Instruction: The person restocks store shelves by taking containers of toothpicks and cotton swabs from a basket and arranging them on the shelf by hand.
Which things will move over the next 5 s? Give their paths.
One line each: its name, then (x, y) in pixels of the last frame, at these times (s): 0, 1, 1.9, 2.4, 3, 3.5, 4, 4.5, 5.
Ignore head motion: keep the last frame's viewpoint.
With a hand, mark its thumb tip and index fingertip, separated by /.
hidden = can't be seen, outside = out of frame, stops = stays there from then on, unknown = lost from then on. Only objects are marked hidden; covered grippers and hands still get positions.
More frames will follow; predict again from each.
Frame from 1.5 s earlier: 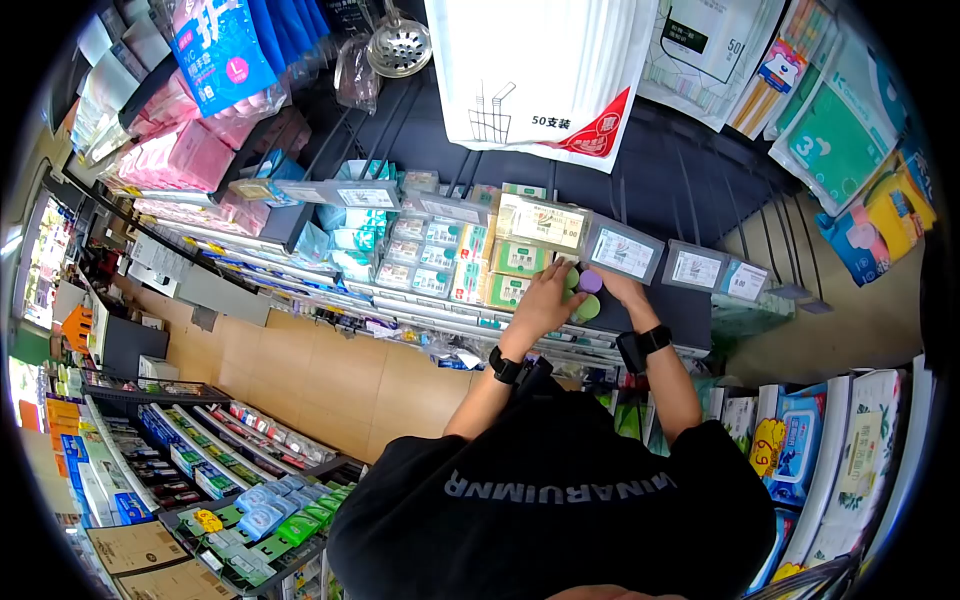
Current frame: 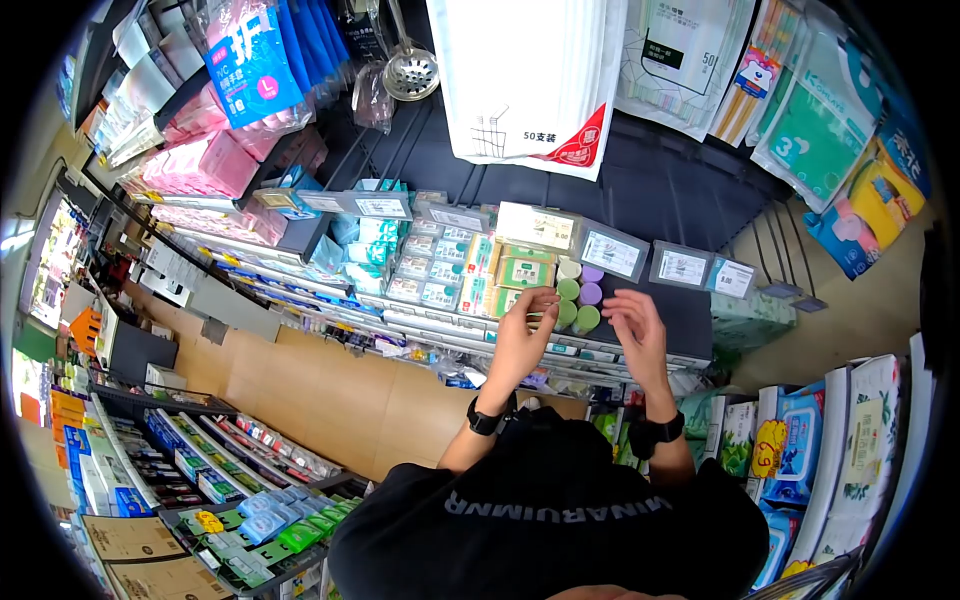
left hand: (556, 308)/(553, 293) (573, 473)/(577, 453) (596, 550)/(604, 533) outside/(555, 592) outside outside outside unknown
right hand: (615, 315)/(616, 294) (631, 488)/(638, 465) (642, 566)/(652, 549) outside outside outside outside unknown

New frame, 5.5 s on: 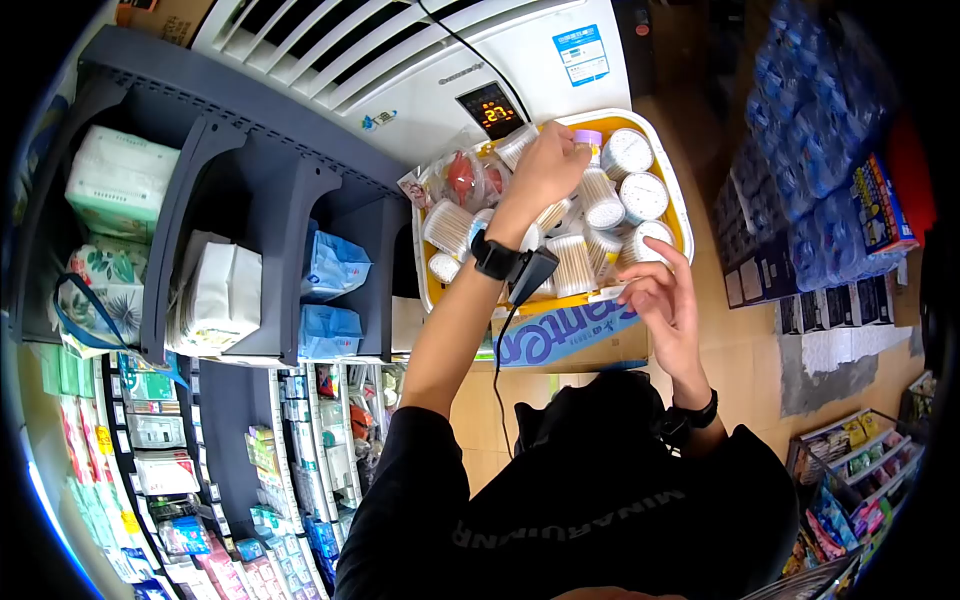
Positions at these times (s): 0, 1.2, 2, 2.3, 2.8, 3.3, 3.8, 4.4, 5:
purple-lidded toothpick jar: (586, 148) (589, 147) (539, 173) (531, 295) (543, 359) (551, 337) (555, 336) (559, 337) (556, 356)
left hand: (591, 152)/(569, 139) (596, 153)/(572, 132) (544, 183)/(516, 144) (533, 310)/(510, 244) (532, 371)/(516, 317) (531, 368)/(516, 307) (534, 363)/(523, 310) (539, 362)/(535, 307) (543, 371)/(523, 313)
right hand: (635, 296)/(647, 241) (632, 288)/(640, 238) (617, 312)/(622, 253) (580, 350)/(587, 273) (566, 397)/(560, 317) (565, 379)/(577, 290) (566, 373)/(577, 295) (571, 374)/(580, 302) (579, 391)/(578, 309)

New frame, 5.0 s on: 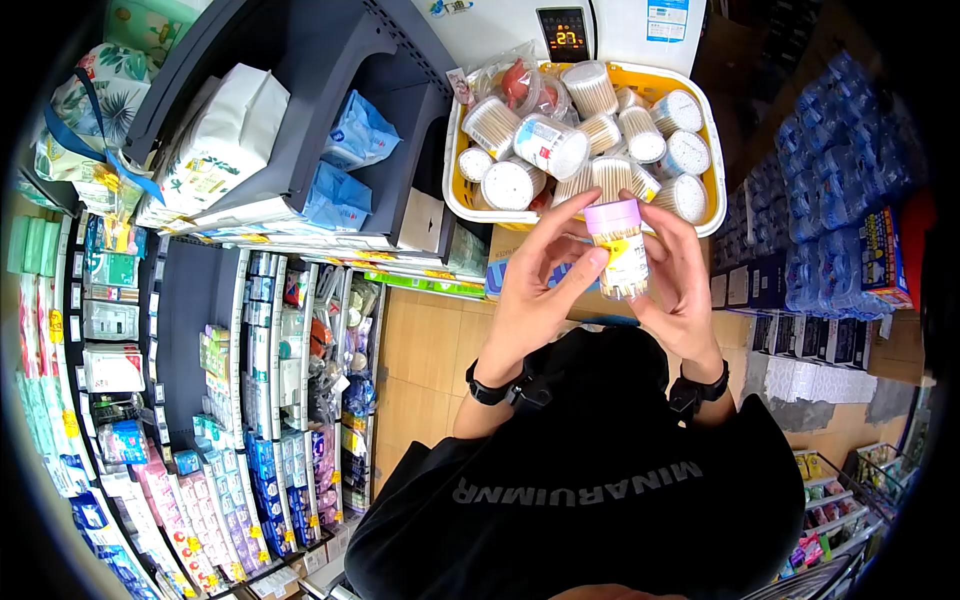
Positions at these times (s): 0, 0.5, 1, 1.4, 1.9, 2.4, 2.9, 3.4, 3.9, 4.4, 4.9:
purple-lidded toothpick jar: (618, 249) (620, 256) (622, 260) (616, 260) (608, 243) (571, 269) (413, 349) (303, 431) (279, 461) (259, 435) (215, 383)
left hand: (606, 259)/(593, 196) (599, 254)/(589, 206) (595, 253)/(590, 211) (605, 258)/(608, 223) (620, 276)/(585, 202) (579, 297)/(547, 236) (437, 375)/(393, 335) (327, 438)/(296, 420) (297, 467)/(276, 456) (277, 440)/(263, 433) (230, 386)/(215, 388)
right hand: (629, 296)/(647, 208) (627, 307)/(653, 212) (627, 309)/(659, 214) (617, 305)/(643, 222) (612, 305)/(640, 216) (574, 301)/(587, 219) (444, 364)/(420, 292) (329, 432)/(298, 403) (298, 462)/(273, 441) (268, 439)/(250, 422) (222, 385)/(209, 372)

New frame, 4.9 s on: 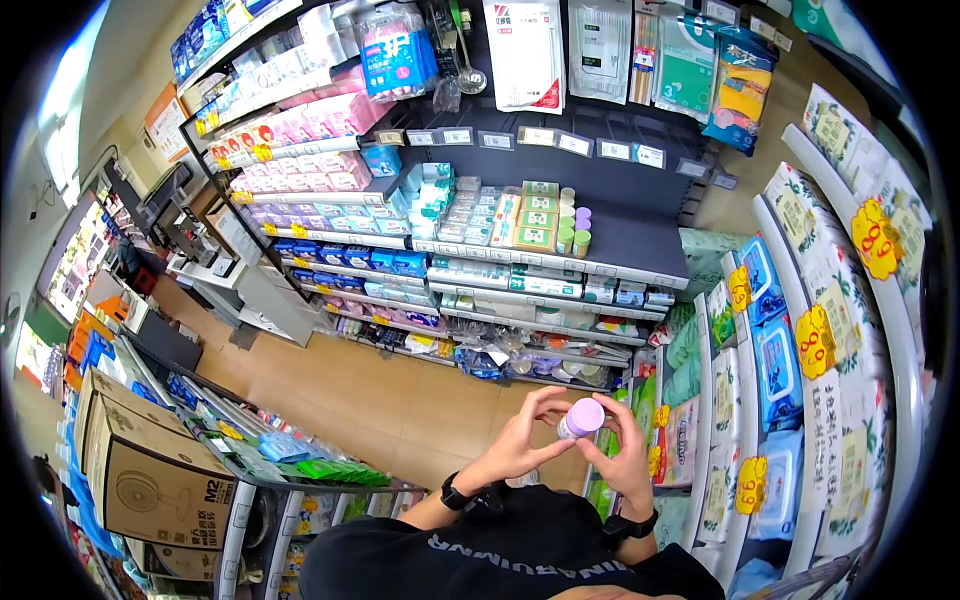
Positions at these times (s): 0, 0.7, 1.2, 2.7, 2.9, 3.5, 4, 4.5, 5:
purple-lidded toothpick jar: (581, 420) (628, 340) (611, 235) (585, 214) (584, 214) (580, 204) stops
left hand: (572, 444)/(562, 389) (619, 364)/(617, 330) (608, 258)/(605, 231) (584, 242)/(574, 231) (584, 242)/(574, 230) (581, 224)/(573, 215) (559, 230)/(560, 222) (545, 314)/(547, 304) (537, 369)/(540, 354)
right hand: (578, 442)/(597, 397) (634, 346)/(637, 321) (614, 250)/(621, 228) (587, 215)/(589, 210) (587, 214)/(589, 210) (603, 203)/(605, 200) (610, 220)/(607, 211) (599, 303)/(601, 286) (600, 375)/(606, 349)

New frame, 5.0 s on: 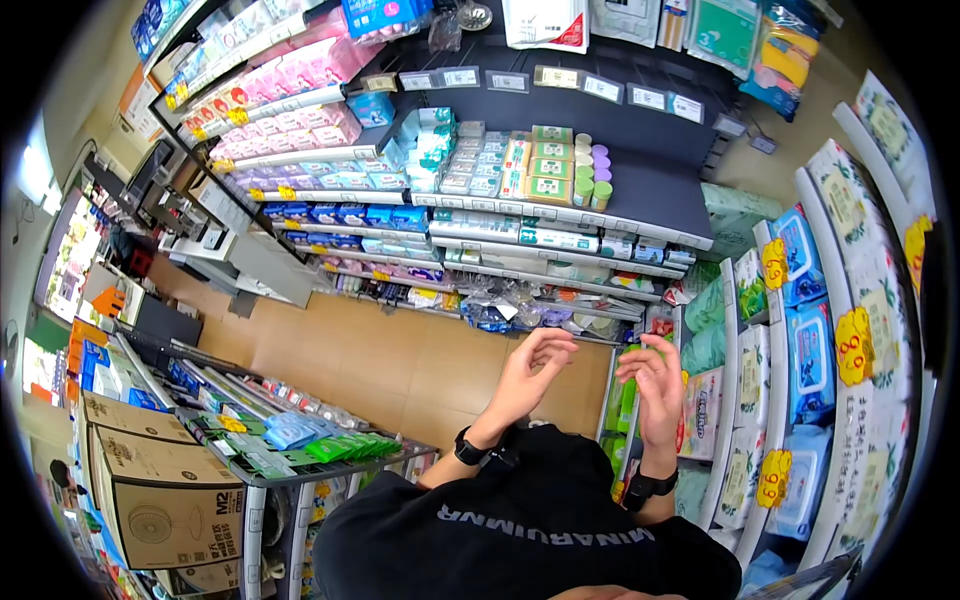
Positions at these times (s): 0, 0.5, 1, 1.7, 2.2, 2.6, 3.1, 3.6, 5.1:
left hand: (567, 355)/(569, 336) (537, 427)/(547, 407) (531, 533)/(549, 521) outside outside outside outside outside unknown
right hand: (641, 369)/(646, 336) (599, 462)/(619, 423) (565, 587)/(594, 565) outside outside unknown

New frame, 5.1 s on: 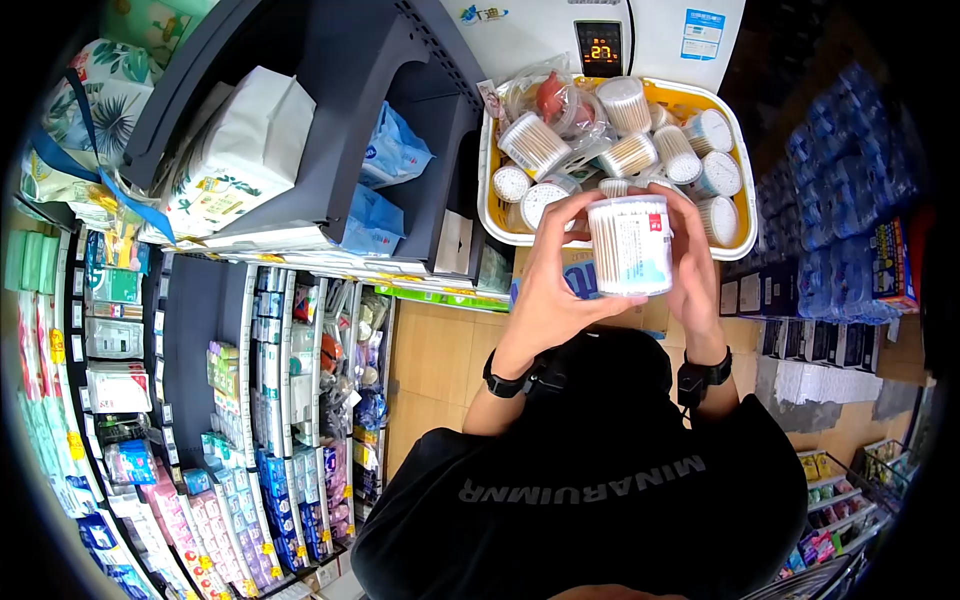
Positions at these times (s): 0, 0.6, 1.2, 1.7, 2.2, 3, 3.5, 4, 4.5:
large cotton swab tub with colorful label: (630, 244) (645, 235) (640, 243) (621, 235) (617, 239) (607, 243) (612, 246) (591, 257) (485, 315)
left hand: (638, 302)/(594, 194) (621, 293)/(588, 230) (615, 285)/(578, 226) (621, 279)/(575, 207) (593, 261)/(573, 203) (545, 231)/(589, 217) (549, 234)/(594, 221) (519, 273)/(550, 220) (458, 412)/(417, 312)
right hand: (682, 254)/(654, 186) (708, 243)/(664, 179) (700, 230)/(649, 195) (657, 243)/(656, 193) (654, 259)/(654, 204) (632, 283)/(660, 226) (639, 285)/(665, 234) (634, 276)/(641, 234) (525, 326)/(515, 275)

